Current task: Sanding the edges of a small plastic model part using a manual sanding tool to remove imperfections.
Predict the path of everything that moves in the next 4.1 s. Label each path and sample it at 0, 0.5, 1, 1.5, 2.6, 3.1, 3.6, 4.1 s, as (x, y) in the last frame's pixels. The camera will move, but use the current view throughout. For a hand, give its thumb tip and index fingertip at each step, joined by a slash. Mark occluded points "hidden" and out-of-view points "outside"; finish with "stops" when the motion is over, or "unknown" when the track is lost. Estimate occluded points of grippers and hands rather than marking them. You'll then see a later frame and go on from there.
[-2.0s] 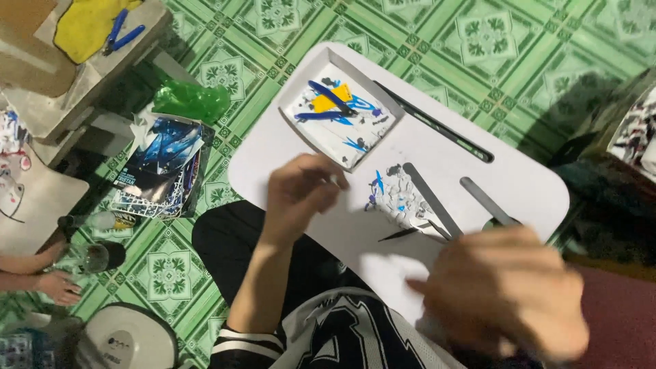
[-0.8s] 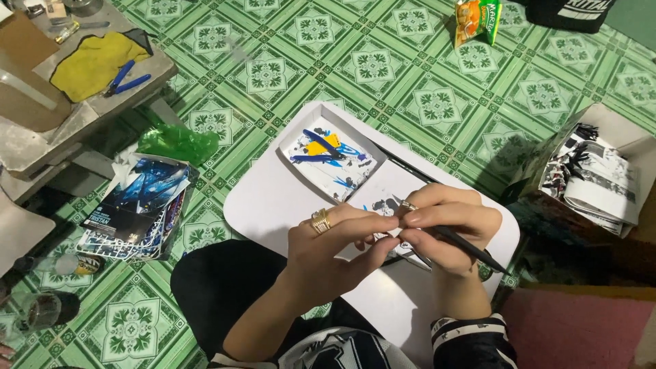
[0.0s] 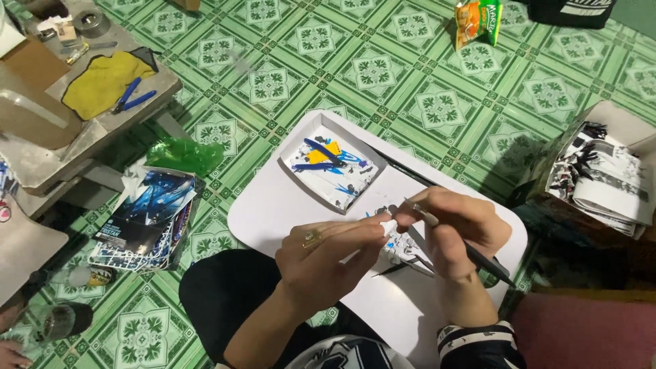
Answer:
black hobby knife: (461, 244) (447, 249) (447, 246) (464, 254) (455, 263) stops
left hand: (382, 236)/(379, 233) (378, 235)/(381, 229) (384, 239)/(377, 220) (390, 239)/(377, 226) (392, 247)/(383, 230) stops
right hand: (438, 230)/(428, 205) (398, 239)/(410, 218) (399, 236)/(413, 217) (438, 238)/(440, 210) (416, 252)/(418, 231) stops

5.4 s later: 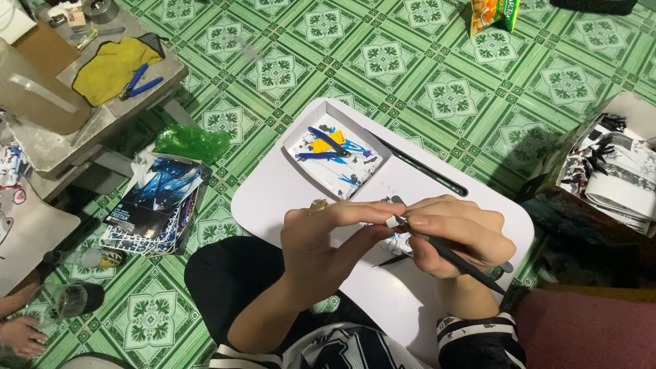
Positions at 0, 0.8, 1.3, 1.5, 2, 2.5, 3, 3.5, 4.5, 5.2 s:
black hobby knife: (451, 256) (450, 259) (448, 255) (451, 255) (450, 255) (450, 257) (448, 257) (475, 252) (454, 246) (474, 257)
left hand: (392, 234)/(384, 221) (390, 234)/(384, 219) (391, 233)/(382, 220) (392, 233)/(385, 221) (392, 233)/(383, 220) (392, 232)/(385, 220) (390, 230)/(383, 220) (388, 225)/(385, 216) (378, 213)/(383, 212) (379, 234)/(378, 220)
right hand: (410, 238)/(417, 220) (408, 235)/(414, 220) (407, 231)/(411, 216) (406, 230)/(413, 216) (404, 232)/(413, 216) (402, 232)/(412, 218) (399, 236)/(409, 219) (434, 234)/(426, 214) (417, 226)/(415, 215) (427, 250)/(419, 230)

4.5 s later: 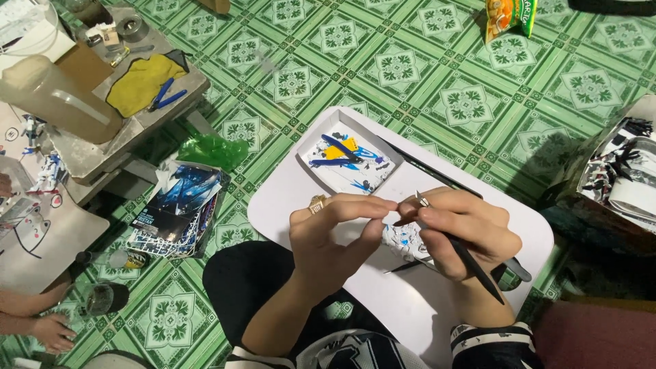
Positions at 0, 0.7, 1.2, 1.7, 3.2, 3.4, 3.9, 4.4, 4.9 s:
black hobby knife: (460, 249) (480, 260) (465, 257) (457, 259) (479, 257) (470, 259) (465, 269) (461, 273) (452, 267)
small white plastic model part: (392, 217) (393, 224) (398, 227) (397, 228) (396, 228) (391, 229) (398, 231) stops
left hand: (386, 216)/(390, 215) (387, 236)/(385, 223) (390, 239)/(387, 219) (378, 228)/(386, 222) (386, 241)/(388, 223) (386, 238)/(389, 222) (390, 242)/(386, 224) (390, 245)/(384, 232) (388, 242)/(381, 230)
right hand: (424, 229)/(422, 218) (434, 253)/(426, 233) (430, 244)/(421, 230) (426, 252)/(417, 239) (457, 246)/(439, 230) (434, 253)/(426, 235) (423, 255)/(417, 235) stops

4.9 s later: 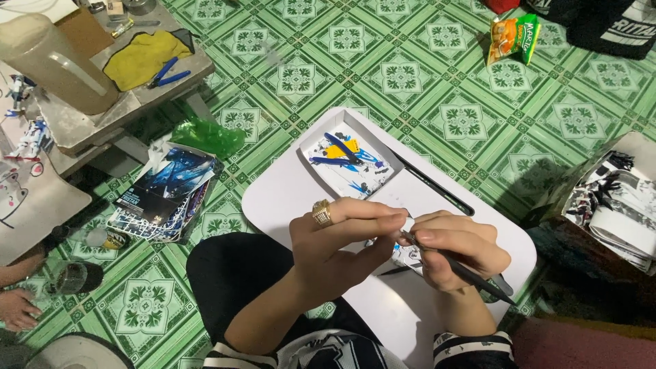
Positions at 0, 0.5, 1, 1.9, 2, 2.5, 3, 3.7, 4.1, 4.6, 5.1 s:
black hobby knife: (458, 269) (456, 269) (460, 266) (382, 193) (384, 182) (379, 173) (383, 169) (388, 164) (395, 164) (441, 212) (453, 236)
left hand: (399, 239)/(398, 225) (399, 244)/(400, 229) (394, 233)/(404, 223) (286, 182)/(279, 168) (256, 154)/(250, 154) (259, 159)/(253, 165) (264, 157)/(259, 162) (256, 150)/(251, 159) (246, 157)/(242, 161) (247, 161)/(241, 166) (247, 169)/(238, 176)
right hand: (427, 255)/(425, 236) (429, 258)/(425, 236) (422, 255)/(416, 243) (349, 193)/(348, 180) (343, 174)/(345, 163) (338, 167)/(340, 158) (346, 164)/(350, 153) (354, 159)/(354, 145) (355, 159)/(361, 143) (395, 198)/(401, 183) (409, 215)/(416, 203)

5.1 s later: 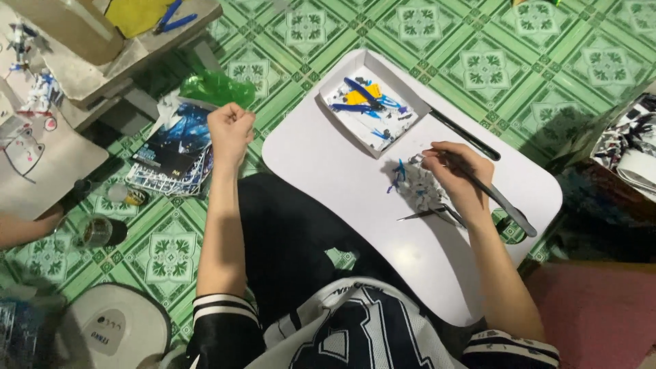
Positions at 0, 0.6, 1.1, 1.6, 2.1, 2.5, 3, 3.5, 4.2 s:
black hobby knife: (469, 178) (476, 174) (470, 184) (468, 192) (425, 223) (423, 224) (434, 222) (462, 222) (461, 214)
small white plastic model part: hidden hidden hidden hidden (402, 189) (397, 196) (398, 190) (391, 177) (407, 176)
left hand: (252, 117)/(243, 124) (255, 117)/(240, 126) (259, 115)/(241, 124) (362, 167)/(347, 177) (398, 193)/(399, 186) (392, 200)/(398, 194) (399, 202)/(397, 180) (387, 185)/(388, 170) (400, 188)/(403, 166)
right hand: (424, 159)/(432, 146) (437, 162)/(446, 147) (433, 169)/(442, 156) (428, 173)/(437, 163) (405, 193)/(405, 189) (405, 200)/(403, 197) (406, 190)/(407, 193) (426, 202)/(427, 184) (424, 205)/(426, 188)

